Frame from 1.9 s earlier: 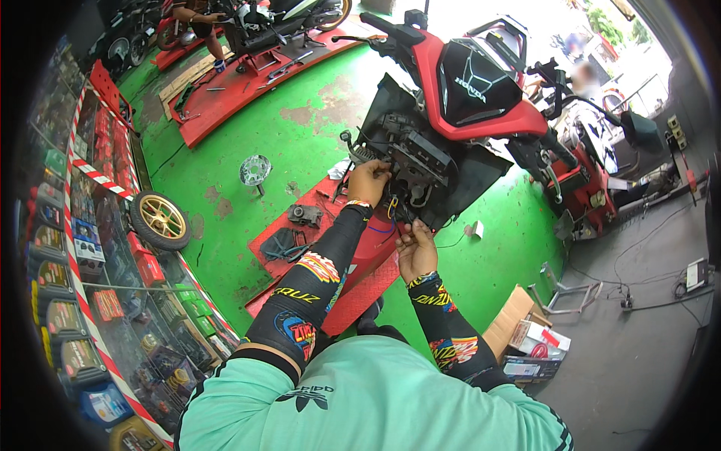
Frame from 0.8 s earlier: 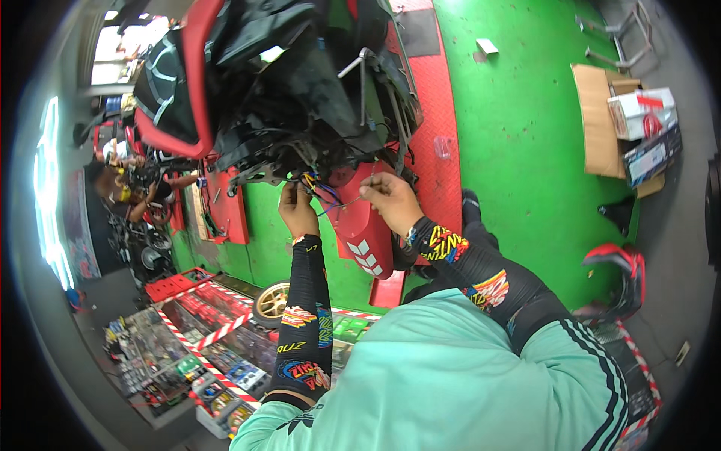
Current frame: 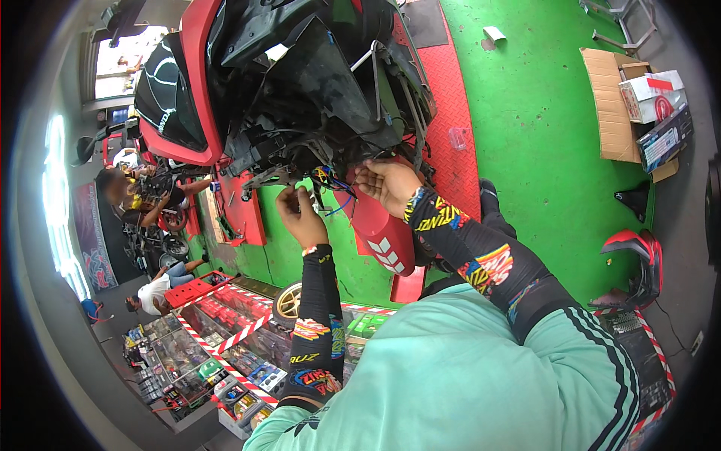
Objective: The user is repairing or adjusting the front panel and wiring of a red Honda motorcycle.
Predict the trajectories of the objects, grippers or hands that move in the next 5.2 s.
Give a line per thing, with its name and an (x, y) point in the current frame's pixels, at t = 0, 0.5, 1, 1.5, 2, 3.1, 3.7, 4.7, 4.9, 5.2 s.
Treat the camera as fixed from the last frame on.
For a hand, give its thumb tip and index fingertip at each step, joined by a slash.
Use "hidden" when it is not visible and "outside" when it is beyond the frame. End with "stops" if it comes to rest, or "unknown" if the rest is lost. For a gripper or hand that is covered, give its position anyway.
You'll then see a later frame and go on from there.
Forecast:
bundle of blue, yellow and black wires: (328, 182) (332, 183) (337, 184) (330, 183) (331, 177) (350, 157) (340, 159) (342, 141) (338, 143) (336, 141)
left hand: (307, 189)/(304, 183) (320, 186)/(312, 176) (320, 186)/(311, 181) (333, 202)/(320, 177) (325, 179)/(323, 175) (319, 166)/(321, 161) (315, 183)/(312, 181) (326, 160)/(330, 161) (331, 157)/(332, 156) (331, 154)/(332, 152)
right hand: (369, 160)/(363, 165) (361, 168)/(359, 172) (368, 169)/(371, 173) (344, 168)/(349, 169) (341, 185)/(343, 164) (346, 127)/(345, 128) (343, 128)/(340, 123) (341, 133)/(340, 131) (339, 139)/(334, 129) (353, 160)/(332, 135)

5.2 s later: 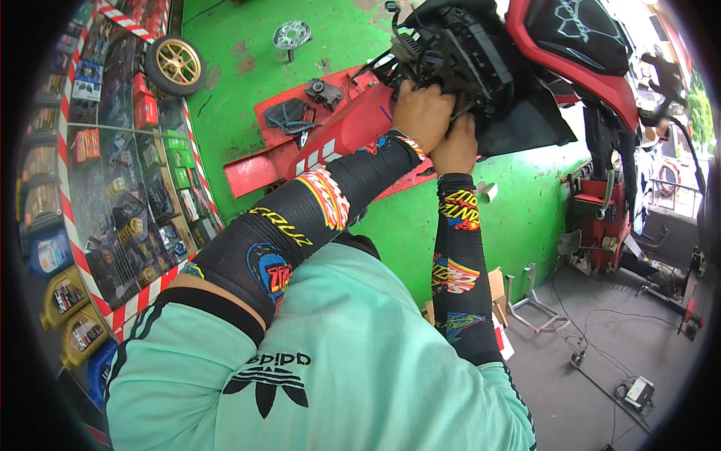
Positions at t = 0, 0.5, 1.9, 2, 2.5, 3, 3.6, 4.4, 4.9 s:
bundle of blue, yellow and black wires: (458, 110) (450, 106) (422, 96) (425, 96) (418, 94) (413, 87) (414, 95) (418, 107) (425, 108)
left hand: (449, 108)/(448, 106) (450, 101)/(446, 95) (435, 92)/(435, 78) (434, 90)/(435, 77) (423, 93)/(421, 84) (420, 99)/(423, 87) (437, 103)/(424, 93) (439, 98)/(420, 88) (440, 106)/(426, 91)
right hand: (437, 123)/(459, 104) (431, 126)/(446, 111) (437, 88)/(437, 76) (443, 88)/(444, 75) (438, 86)/(431, 71) (407, 84)/(405, 83) (423, 94)/(422, 91) (425, 121)/(416, 116) (424, 129)/(421, 125)

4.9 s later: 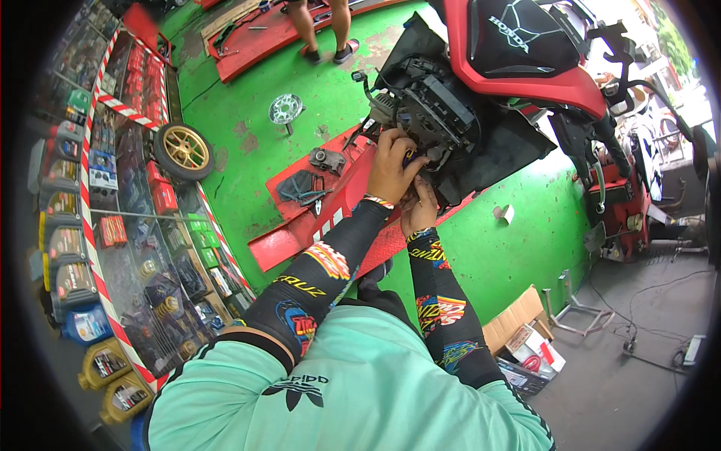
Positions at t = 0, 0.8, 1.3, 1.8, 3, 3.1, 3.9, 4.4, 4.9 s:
left hand: (424, 157)/(407, 148) (415, 150)/(413, 139) (421, 153)/(411, 138) (416, 155)/(402, 130) (337, 195)/(333, 166) (316, 211)/(312, 184) (245, 216)/(246, 194) (256, 200)/(257, 178) (364, 159)/(366, 149)
right hand: (419, 180)/(415, 177) (417, 181)/(422, 180) (420, 179)/(424, 177) (421, 175)/(423, 174) (420, 176)/(418, 174) (419, 177)/(417, 172) (424, 172)/(416, 171) (419, 194)/(407, 192) (438, 313)/(430, 312)

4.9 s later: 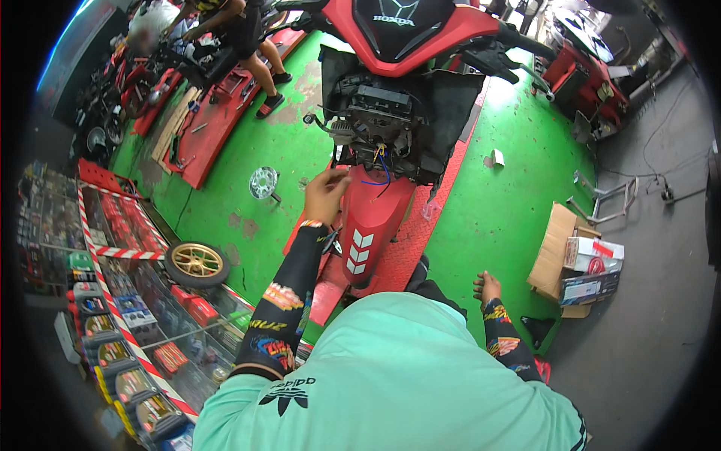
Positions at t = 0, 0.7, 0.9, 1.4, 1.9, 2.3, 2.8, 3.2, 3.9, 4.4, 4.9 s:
left hand: (348, 181)/(345, 173) (363, 160)/(360, 160) (360, 160)/(356, 158) (380, 196)/(370, 178) (356, 176)/(353, 164) (359, 147)/(352, 135) (360, 122)/(348, 115) (360, 127)/(354, 118) (362, 132)/(346, 116) (361, 137)/(364, 137) (357, 148)/(355, 132)
right hand: (486, 271)/(478, 275) (482, 253)/(477, 257) (470, 237)/(465, 240) (417, 212)/(414, 209) (406, 200)/(404, 197) (387, 175)/(393, 163) (378, 168)/(384, 160) (374, 167)/(379, 163) (374, 163)/(377, 159) (375, 166)/(380, 160) (368, 152)/(369, 148)

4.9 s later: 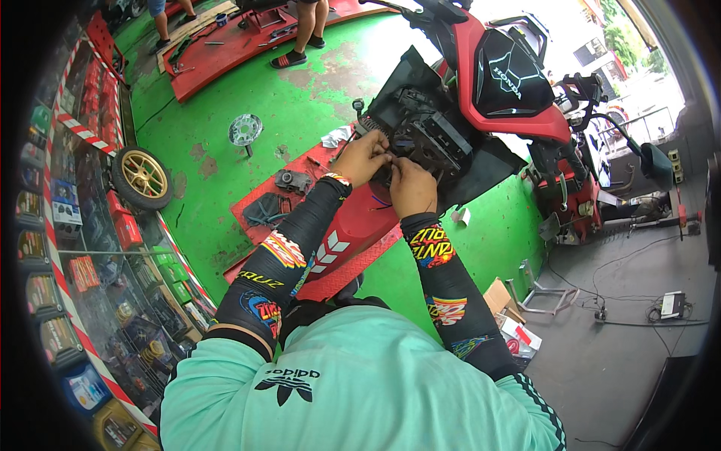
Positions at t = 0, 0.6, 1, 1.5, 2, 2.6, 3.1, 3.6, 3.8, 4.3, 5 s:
bundle of blue, yellow and black wires: (388, 166) (394, 173) (398, 178) (397, 180) (392, 169) (392, 160) (392, 157) (397, 173) (399, 173) (398, 180) (400, 182)
motorcycle handlebar with red and black Honda cowl: (508, 79) (508, 79) (508, 79) (508, 79) (508, 79) (508, 79) (508, 79) (508, 79) (508, 81) (515, 94) (527, 110)
left hand: (382, 155)/(387, 140) (393, 165)/(392, 161) (393, 165)/(392, 161) (390, 165)/(390, 161) (390, 158)/(392, 159) (391, 152)/(395, 151) (391, 153)/(389, 150) (392, 150)/(388, 148) (396, 150)/(391, 148) (401, 154)/(394, 152) (402, 160)/(396, 157)
right hand: (396, 167)/(397, 163) (392, 194)/(396, 180) (384, 217)/(396, 198) (395, 210)/(399, 204) (395, 173)/(400, 175) (393, 166)/(393, 168) (395, 160)/(394, 161) (580, 181)/(595, 170) (564, 167)/(576, 150) (555, 149)/(564, 134) (542, 133)/(547, 126)

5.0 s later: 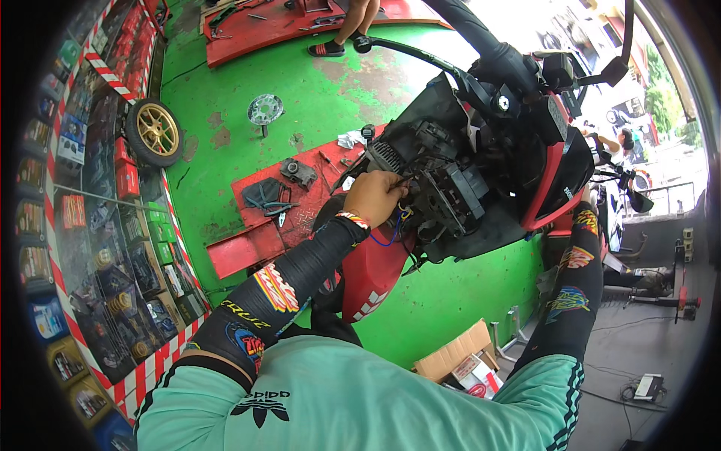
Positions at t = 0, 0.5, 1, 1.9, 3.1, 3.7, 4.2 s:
bundle of blue, yellow and black wires: (399, 214) (401, 205) (401, 208) (409, 230) (413, 244) stops
motorcycle handlebar with red and black Honda cowl: (558, 163) (547, 132) (545, 127) (530, 128) (560, 178) (559, 188) (562, 187)
left hand: (405, 192)/(400, 187) (406, 183)/(401, 176) (407, 181)/(402, 176) (419, 206)/(413, 201) (419, 218)/(415, 212) (414, 219)/(411, 217) (405, 225)/(403, 222)
right hand: (566, 191)/(573, 184) (581, 235)/(591, 229) (580, 233)/(585, 239) (580, 275)/(597, 278) (589, 234)/(595, 227) (597, 257)/(619, 257) (409, 341)/(426, 340)

